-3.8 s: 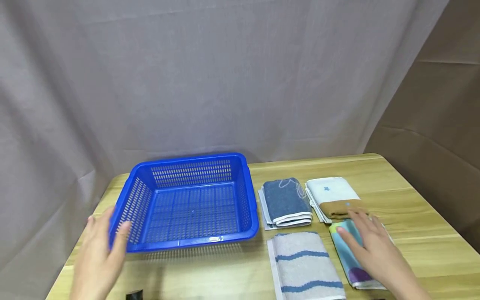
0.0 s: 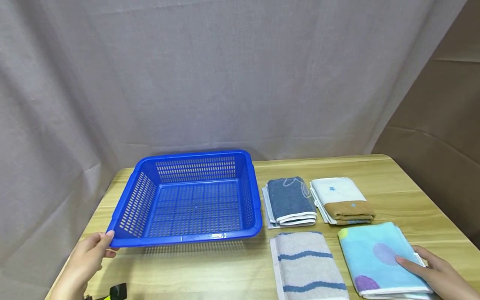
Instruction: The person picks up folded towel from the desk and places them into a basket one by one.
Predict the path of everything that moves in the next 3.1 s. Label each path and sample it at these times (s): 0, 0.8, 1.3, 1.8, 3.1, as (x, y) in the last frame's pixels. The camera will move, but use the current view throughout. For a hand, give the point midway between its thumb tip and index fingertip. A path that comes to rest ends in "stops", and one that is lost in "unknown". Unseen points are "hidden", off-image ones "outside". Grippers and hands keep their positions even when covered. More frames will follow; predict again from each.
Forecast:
light blue polka-dot towel: (382, 260) (383, 246) (359, 227) (336, 215) (269, 188)
right hand: (404, 250) (412, 240) (380, 220) (359, 211) (294, 181)

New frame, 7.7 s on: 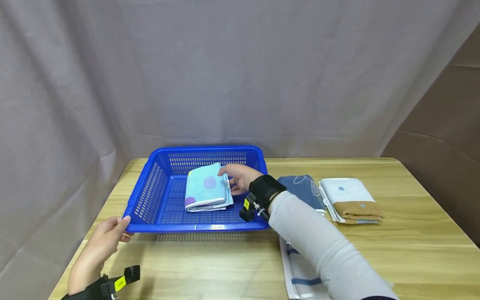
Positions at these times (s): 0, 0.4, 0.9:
right hand: (231, 174) (231, 171) (240, 158)

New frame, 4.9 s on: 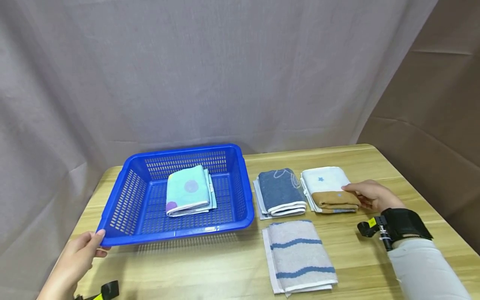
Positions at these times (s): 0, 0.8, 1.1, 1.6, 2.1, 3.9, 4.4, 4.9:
white and brown star towel: (329, 188) (336, 188) (340, 188) (343, 186) (346, 185) hidden (343, 168) (334, 162)
right hand: (349, 192) (353, 189) (353, 187) (358, 184) (360, 181) unknown

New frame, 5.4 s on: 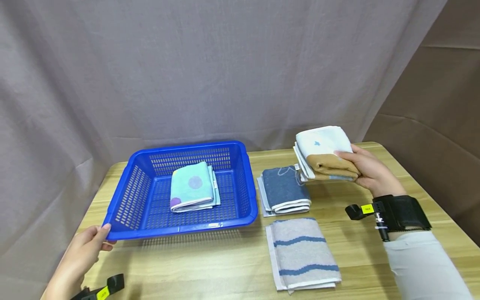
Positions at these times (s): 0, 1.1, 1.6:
white and brown star towel: (325, 153) (290, 145) (262, 144)
right hand: (341, 148) (305, 139) (279, 137)

